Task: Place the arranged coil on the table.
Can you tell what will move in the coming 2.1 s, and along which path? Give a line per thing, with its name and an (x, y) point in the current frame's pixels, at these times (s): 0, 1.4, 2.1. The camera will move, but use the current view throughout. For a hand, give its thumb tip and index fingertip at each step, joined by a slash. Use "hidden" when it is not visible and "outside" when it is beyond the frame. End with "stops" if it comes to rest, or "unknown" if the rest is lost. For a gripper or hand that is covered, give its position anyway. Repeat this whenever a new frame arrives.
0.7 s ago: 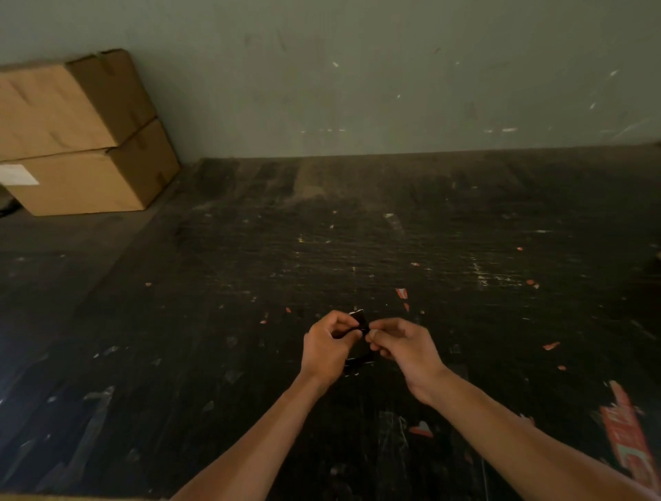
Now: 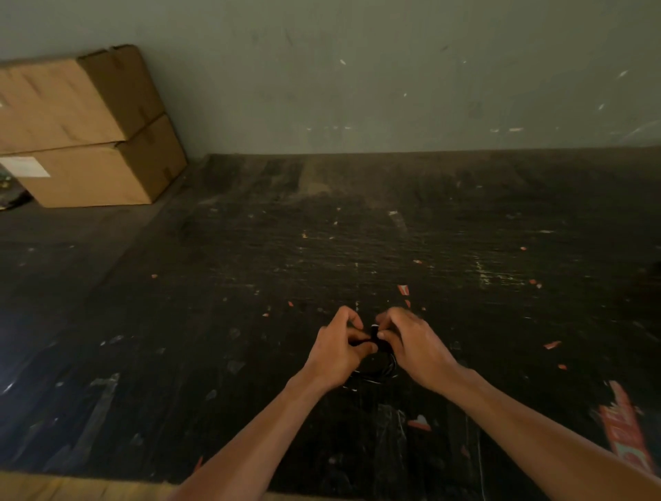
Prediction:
coiled black cable: (374, 356) (369, 297) (365, 302)
left hand: (373, 343)/(364, 325) (348, 296)/(353, 277) (345, 303)/(343, 290)
right hand: (381, 331)/(378, 330) (388, 301)/(388, 287) (380, 305)/(388, 290)

